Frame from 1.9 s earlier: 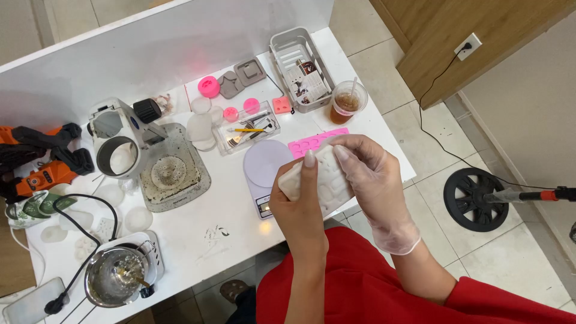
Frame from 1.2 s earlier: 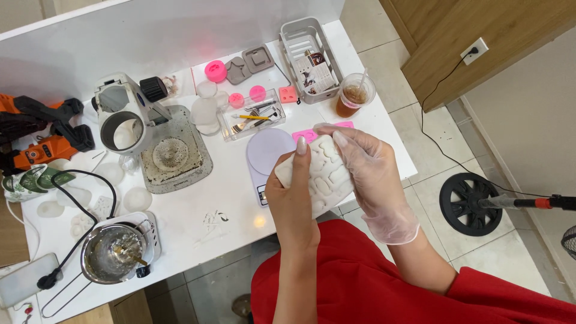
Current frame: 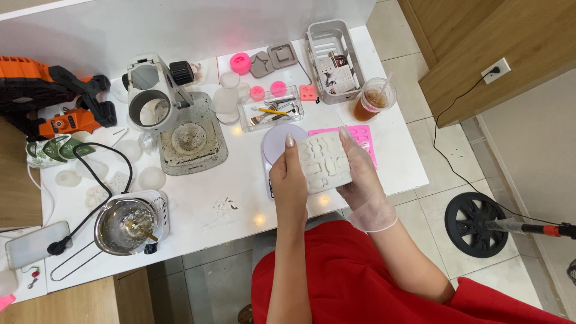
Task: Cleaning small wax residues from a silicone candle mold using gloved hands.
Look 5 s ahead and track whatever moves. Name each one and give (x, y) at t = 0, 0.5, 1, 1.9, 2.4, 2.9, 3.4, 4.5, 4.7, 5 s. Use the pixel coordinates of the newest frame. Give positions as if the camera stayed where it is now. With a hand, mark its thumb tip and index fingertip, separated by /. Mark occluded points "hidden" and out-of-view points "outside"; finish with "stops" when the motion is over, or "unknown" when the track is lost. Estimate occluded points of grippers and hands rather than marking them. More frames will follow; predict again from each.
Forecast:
white square silicone mold: (323, 162) (317, 140) (325, 149) (322, 152) (313, 141) stops
small white wax piece: hidden hidden hidden hidden hidden hidden hidden (336, 140) (340, 140) (351, 137)
left hand: (290, 142)/(311, 154) (291, 151)/(307, 139) (297, 154)/(316, 157) (299, 154)/(313, 157) (301, 151)/(304, 146) (308, 152)/(314, 147) (309, 149)/(315, 148) (306, 147)/(306, 146) (301, 148)/(305, 146) (296, 151)/(300, 148)
right hand: (344, 126)/(331, 137) (346, 134)/(334, 134) (357, 128)/(335, 141) (346, 131)/(344, 126) (311, 158)/(323, 134) (318, 151)/(330, 137) (328, 146)/(329, 140) (346, 138)/(345, 126) (351, 135)/(345, 126) (363, 134)/(359, 124)

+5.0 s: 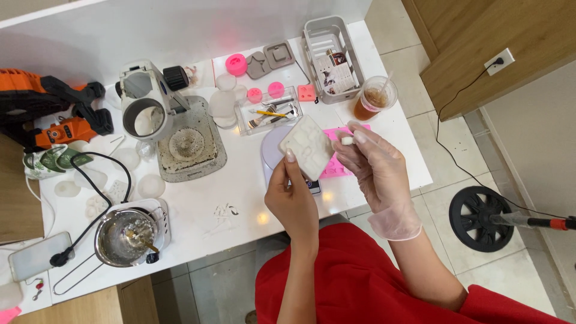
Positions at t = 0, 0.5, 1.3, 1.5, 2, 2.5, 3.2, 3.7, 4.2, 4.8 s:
white square silicone mold: (307, 148) (276, 152) (229, 176) (224, 181) (215, 183) (178, 207) (113, 273) (92, 306) (102, 315) (103, 307)
small white wax piece: (347, 140) (335, 133) (301, 146) (295, 150) (284, 151) (237, 166) (149, 214) (117, 238) hidden hidden
left hand: (291, 158)/(295, 153) (253, 166)/(271, 160) (209, 189)/(219, 179) (202, 193)/(214, 183) (194, 197)/(208, 186) (159, 223)/(177, 211) (96, 296)/(113, 277) outside/(94, 313) outside outside/(103, 315)
right hand: (360, 137)/(355, 126) (349, 131)/(338, 119) (320, 141)/(307, 130) (313, 145)/(301, 134) (301, 147)/(291, 138) (247, 157)/(240, 151) (146, 212)/(150, 199) (111, 238)/(116, 226) (109, 237)/(100, 226) (104, 231)/(98, 224)

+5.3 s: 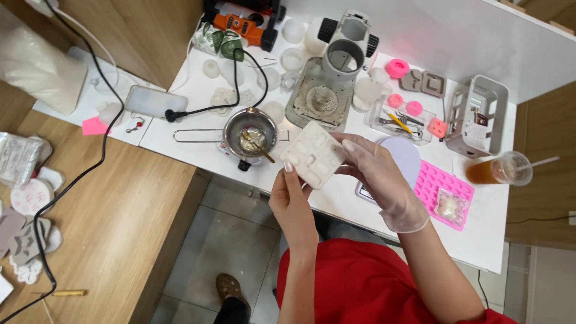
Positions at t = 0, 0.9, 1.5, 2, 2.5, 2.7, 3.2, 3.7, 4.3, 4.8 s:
white square silicone mold: (314, 155) (484, 216) (508, 222) (509, 226) (522, 227) (522, 227) (514, 223) (506, 221) (506, 216) (498, 211)
left hand: (289, 163)/(305, 156) (486, 249)/(474, 230) (507, 255)/(495, 234) (505, 261)/(492, 241) (520, 265)/(505, 244) (523, 266)/(507, 244) (514, 258)/(501, 239) (502, 253)/(490, 235) (497, 249)/(489, 231) (494, 243)/(485, 228)
right hand: (344, 143)/(331, 135) (544, 220)/outside (517, 248)/(545, 220) (524, 240)/(556, 226) (531, 247)/outside (539, 243)/outside (531, 234)/(571, 221) (526, 231)/(555, 224) (524, 227)/(560, 219) (518, 223)/(543, 213)

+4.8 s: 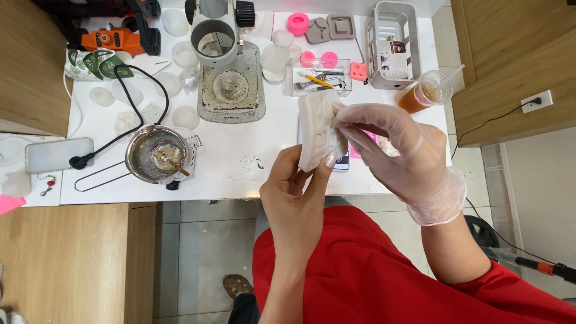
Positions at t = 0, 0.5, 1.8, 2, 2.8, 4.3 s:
white square silicone mold: (322, 130) (322, 130) (350, 140) (356, 142) (342, 143) (363, 112)
left hand: (330, 162)/(323, 150) (329, 164)/(323, 149) (351, 138)/(353, 149) (354, 139)/(357, 148) (337, 139)/(343, 148) (343, 143)/(333, 124)
right hand: (344, 133)/(350, 116) (344, 138)/(351, 126) (370, 121)/(362, 126) (377, 118)/(370, 123) (363, 124)/(340, 122) (381, 116)/(378, 101)

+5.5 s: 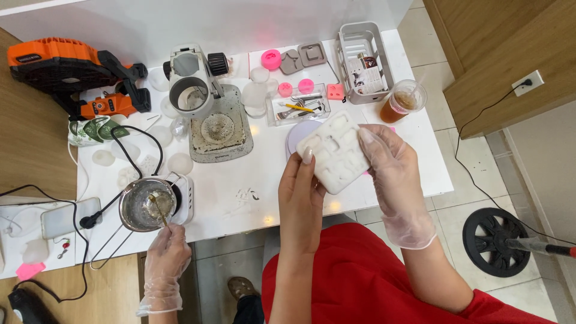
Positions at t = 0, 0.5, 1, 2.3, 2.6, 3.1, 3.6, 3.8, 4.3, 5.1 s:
white square silicone mold: (335, 152) (324, 161) (321, 176) (323, 187) (323, 186) (321, 183) (315, 176) (315, 177) (307, 172) (297, 168)
left hand: (310, 155)/(316, 138) (302, 162)/(322, 175) (298, 159)/(312, 196) (317, 166)/(314, 201) (315, 165)/(313, 201) (310, 163)/(316, 192) (296, 162)/(308, 193) (302, 161)/(310, 192) (287, 162)/(305, 188) (274, 174)/(296, 175)
right hand: (366, 138)/(356, 133) (353, 143)/(359, 121) (339, 161)/(326, 155) (344, 186)/(337, 177) (344, 186)/(338, 177) (339, 187)/(333, 173) (332, 175)/(329, 162) (323, 178)/(323, 165) (327, 172)/(326, 163) (376, 128)/(373, 127)

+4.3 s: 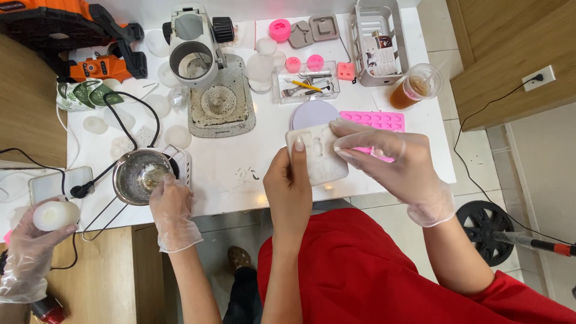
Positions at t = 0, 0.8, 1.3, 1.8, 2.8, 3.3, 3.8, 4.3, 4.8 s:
white square silicone mold: (318, 155) (307, 151) (259, 188) (236, 213) (248, 174) (397, 119) (496, 136) (500, 159) (476, 153)
small white wax fragment: hidden (387, 109) (279, 124) hidden hidden hidden hidden hidden hidden
left hand: (297, 143)/(314, 172) (283, 155)/(305, 158) (235, 188)/(246, 181) (213, 219)/(232, 210) (221, 180)/(240, 170) (394, 106)/(390, 113) (500, 120)/(495, 124) (511, 146)/(504, 144) (481, 135)/(476, 138)
right hand: (340, 156)/(340, 147) (395, 111)/(391, 110) (274, 124)/(274, 119) (151, 157)/(152, 155) (179, 126)/(162, 116) (437, 107)/(421, 86) (523, 135)/(564, 107) (520, 164)/(573, 136) (528, 151)/(551, 107)

